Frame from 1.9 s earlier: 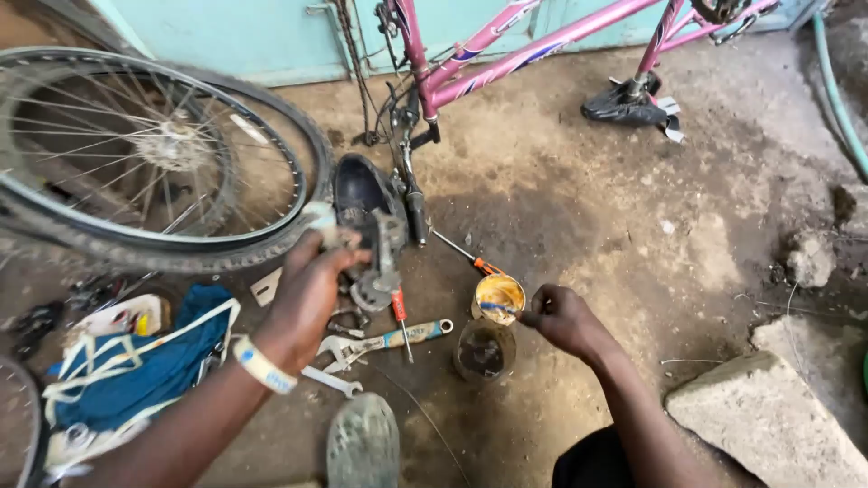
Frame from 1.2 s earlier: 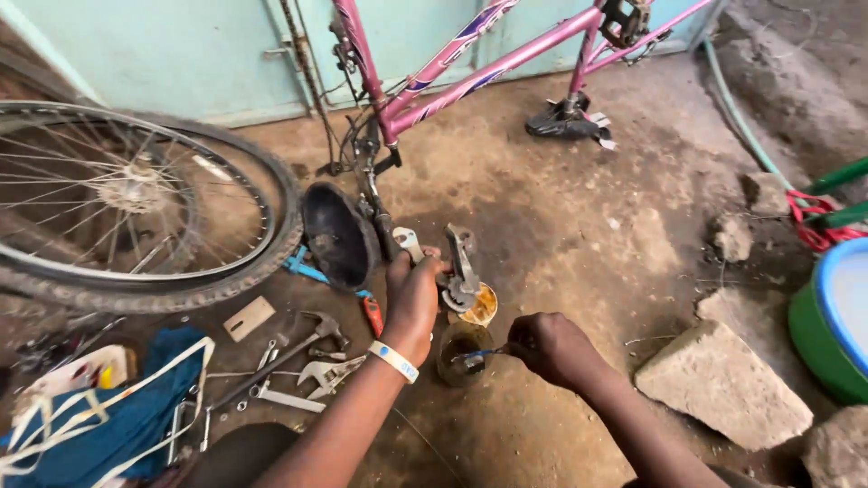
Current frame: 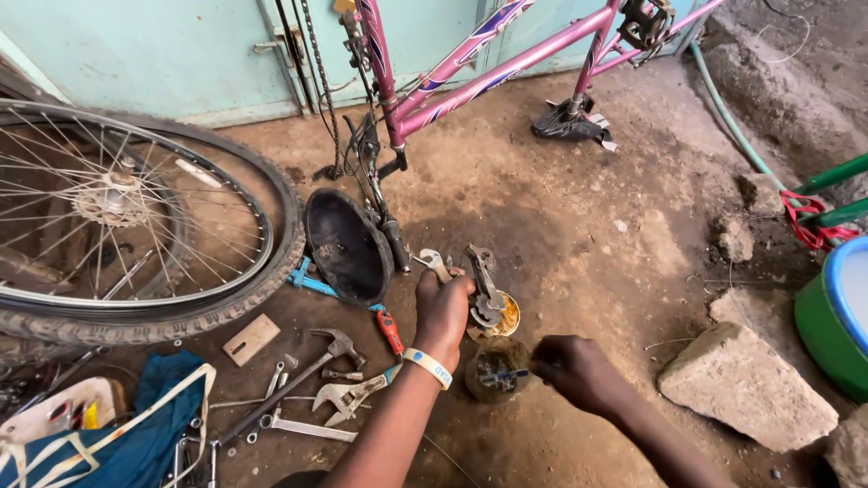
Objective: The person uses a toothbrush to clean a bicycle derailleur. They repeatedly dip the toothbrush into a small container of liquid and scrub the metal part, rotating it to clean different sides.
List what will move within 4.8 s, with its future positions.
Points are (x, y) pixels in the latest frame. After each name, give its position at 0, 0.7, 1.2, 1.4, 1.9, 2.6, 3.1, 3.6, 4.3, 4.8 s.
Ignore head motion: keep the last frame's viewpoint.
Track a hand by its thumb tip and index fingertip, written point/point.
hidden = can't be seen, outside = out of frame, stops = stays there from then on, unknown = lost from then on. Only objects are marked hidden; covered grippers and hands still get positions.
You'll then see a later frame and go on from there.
blue toothbrush: (521, 373) (522, 355) (521, 351) (530, 384) (515, 465) (535, 485) (500, 364) (545, 367) (512, 478) (538, 473)
metal bicycle derailleur: (475, 287) (462, 294) (473, 315) (480, 359) (491, 416) (468, 440) (458, 435) (453, 442) (462, 447) (454, 446)
left hand: (465, 290)/(456, 283) (475, 285)/(470, 277) (475, 331)/(467, 320) (492, 372)/(466, 352) (502, 438)/(490, 415) (480, 454)/(458, 434) (462, 446)/(460, 443) (468, 458)/(461, 452) (476, 463)/(470, 445) (467, 454)/(460, 440)
right hand: (529, 364)/(534, 372) (546, 361)/(543, 345) (541, 353)/(546, 364) (548, 382)/(549, 396) (533, 471)/(531, 480) outside (531, 342)/(520, 342) (571, 380)/(565, 376) outside (559, 484)/(556, 487)

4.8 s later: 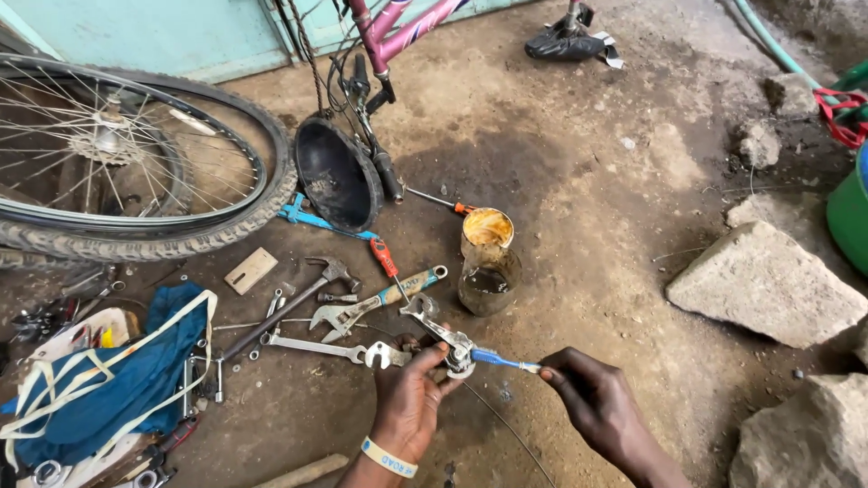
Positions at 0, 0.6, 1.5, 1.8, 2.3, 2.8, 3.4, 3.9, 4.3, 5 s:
blue toothbrush: (522, 366) (505, 376) (525, 275) (492, 285) (515, 294) (545, 306) (512, 376) (506, 376) (502, 375) (519, 379)
metal bicycle derailleur: (434, 342) (443, 345) (446, 347) (446, 345) (464, 345) (442, 343) (440, 341) (443, 342) stops
left hand: (447, 348)/(440, 337) (458, 357)/(426, 343) (463, 364)/(449, 337) (461, 366)/(427, 349) (481, 365)/(462, 343) (457, 355)/(450, 344) (457, 356)/(434, 345) (459, 354)/(446, 356) (461, 359)/(443, 352) (464, 359)/(433, 342)
right hand: (543, 374)/(541, 379) (530, 376)/(525, 380) (543, 276)/(548, 280) (512, 268)/(516, 272) (513, 268)/(516, 288) (567, 320)/(569, 326) (532, 386)/(534, 390) (524, 382)/(526, 390) (527, 381)/(532, 390) (538, 388)/(540, 394)

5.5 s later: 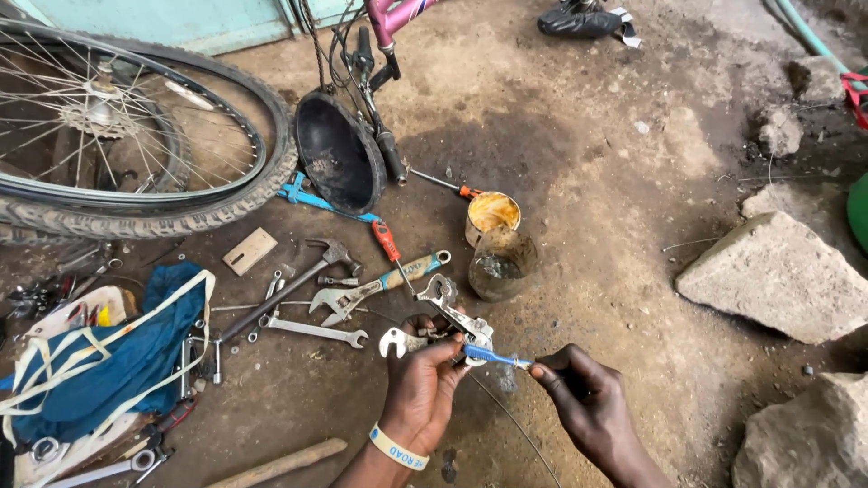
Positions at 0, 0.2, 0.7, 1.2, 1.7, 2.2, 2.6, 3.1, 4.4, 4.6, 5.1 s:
blue toothbrush: (513, 361) (512, 361) (511, 363) (514, 367) (544, 262) (538, 265) (533, 267) (510, 373) (537, 370) (509, 377) (518, 380)
right hand: (533, 373)/(535, 379) (531, 372)/(529, 372) (530, 373)/(530, 377) (534, 378)/(537, 386) (564, 271)/(572, 269) (481, 259)/(525, 265) (553, 278)/(557, 260) (537, 387)/(528, 393) (559, 388)/(552, 382) (530, 390)/(521, 385) (538, 394)/(532, 397)

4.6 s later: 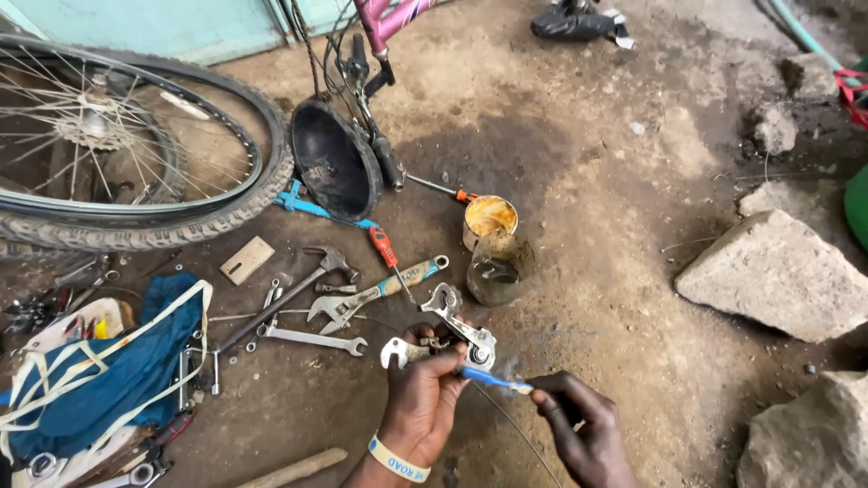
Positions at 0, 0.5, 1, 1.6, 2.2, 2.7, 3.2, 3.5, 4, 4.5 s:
blue toothbrush: (511, 385) (520, 388) (510, 390) (533, 378) (537, 375) (534, 376) (577, 358) (535, 379) (533, 385) (536, 395)
metal bicycle derailleur: (450, 339) (449, 343) (453, 349) (459, 347) (459, 349) (463, 348) (455, 338) (456, 341) (460, 348) (474, 351)
left hand: (463, 362)/(432, 335) (463, 362)/(429, 343) (466, 371)/(432, 348) (468, 374)/(438, 348) (470, 376)/(437, 351) (475, 372)/(439, 346) (466, 355)/(431, 338) (471, 354)/(433, 340) (473, 370)/(434, 351) (484, 378)/(453, 348)
right hand: (533, 397)/(524, 393) (541, 401)/(535, 404) (533, 397)/(525, 398) (549, 387)/(545, 386) (561, 376)/(562, 375) (555, 381)/(556, 372) (602, 372)/(601, 376) (556, 387)/(555, 385) (557, 388)/(560, 383) (558, 398)/(558, 387)

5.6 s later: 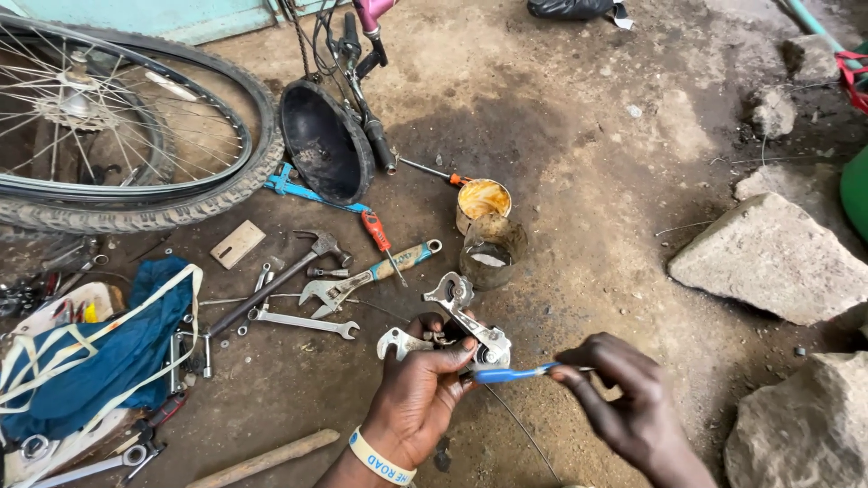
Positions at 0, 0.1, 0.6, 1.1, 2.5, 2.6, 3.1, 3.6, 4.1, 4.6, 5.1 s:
blue toothbrush: (532, 371) (564, 347) (516, 239) (506, 235) (516, 370) (552, 347) (518, 368) (533, 341) (548, 317) (547, 321) (547, 344)
metal bicycle derailleur: (458, 332) (449, 332) (458, 324) (450, 332) (440, 333) (439, 334) (446, 333) (469, 334) (487, 343) (499, 350) (473, 333)
left hand: (469, 356)/(436, 331) (459, 354)/(426, 332) (462, 342)/(436, 324) (457, 357)/(426, 329) (455, 348)/(420, 333) (454, 348)/(419, 332) (458, 354)/(426, 332) (462, 366)/(452, 325) (502, 354)/(472, 331) (530, 389)/(509, 342) (495, 378)/(459, 302)
right hand: (553, 374)/(554, 366) (588, 356)/(592, 349) (533, 228)/(557, 242) (513, 212)/(538, 243) (539, 382)/(535, 378) (578, 364)/(576, 361) (541, 381)/(539, 377) (523, 374)/(527, 344) (541, 345)/(537, 370) (533, 365)/(526, 367) (563, 356)/(532, 359)

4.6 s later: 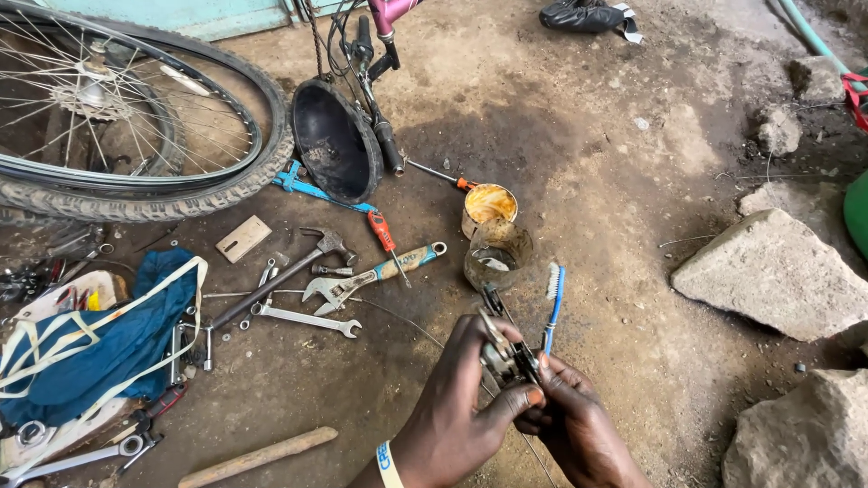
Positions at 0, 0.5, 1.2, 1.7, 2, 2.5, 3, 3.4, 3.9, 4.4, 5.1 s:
blue toothbrush: (552, 325) (552, 349) (539, 359) (579, 346) (554, 358) (571, 352) (543, 380) (513, 407) (555, 367) (550, 372) (538, 392)
metal bicycle derailleur: (505, 352) (480, 334) (485, 343) (491, 352) (496, 355) (483, 343) (489, 350) (507, 385) (501, 389) (496, 388) (500, 376)
left hand: (538, 391)/(517, 343) (502, 379)/(466, 303) (509, 390)/(484, 355) (510, 408)/(500, 348) (510, 414)/(508, 349) (518, 397)/(503, 338) (518, 407)/(494, 363) (501, 448)/(524, 381) (495, 452)/(538, 352) (489, 448)/(519, 371) (500, 440)/(512, 371)
right hand: (537, 369)/(529, 371) (568, 361)/(536, 363) (562, 367)/(569, 368) (606, 350)/(610, 348) (578, 359)/(579, 353) (596, 357)/(597, 357) (567, 382)/(566, 379) (552, 375)/(558, 373) (569, 360)/(573, 355) (564, 366)/(575, 369) (559, 384)/(565, 376)

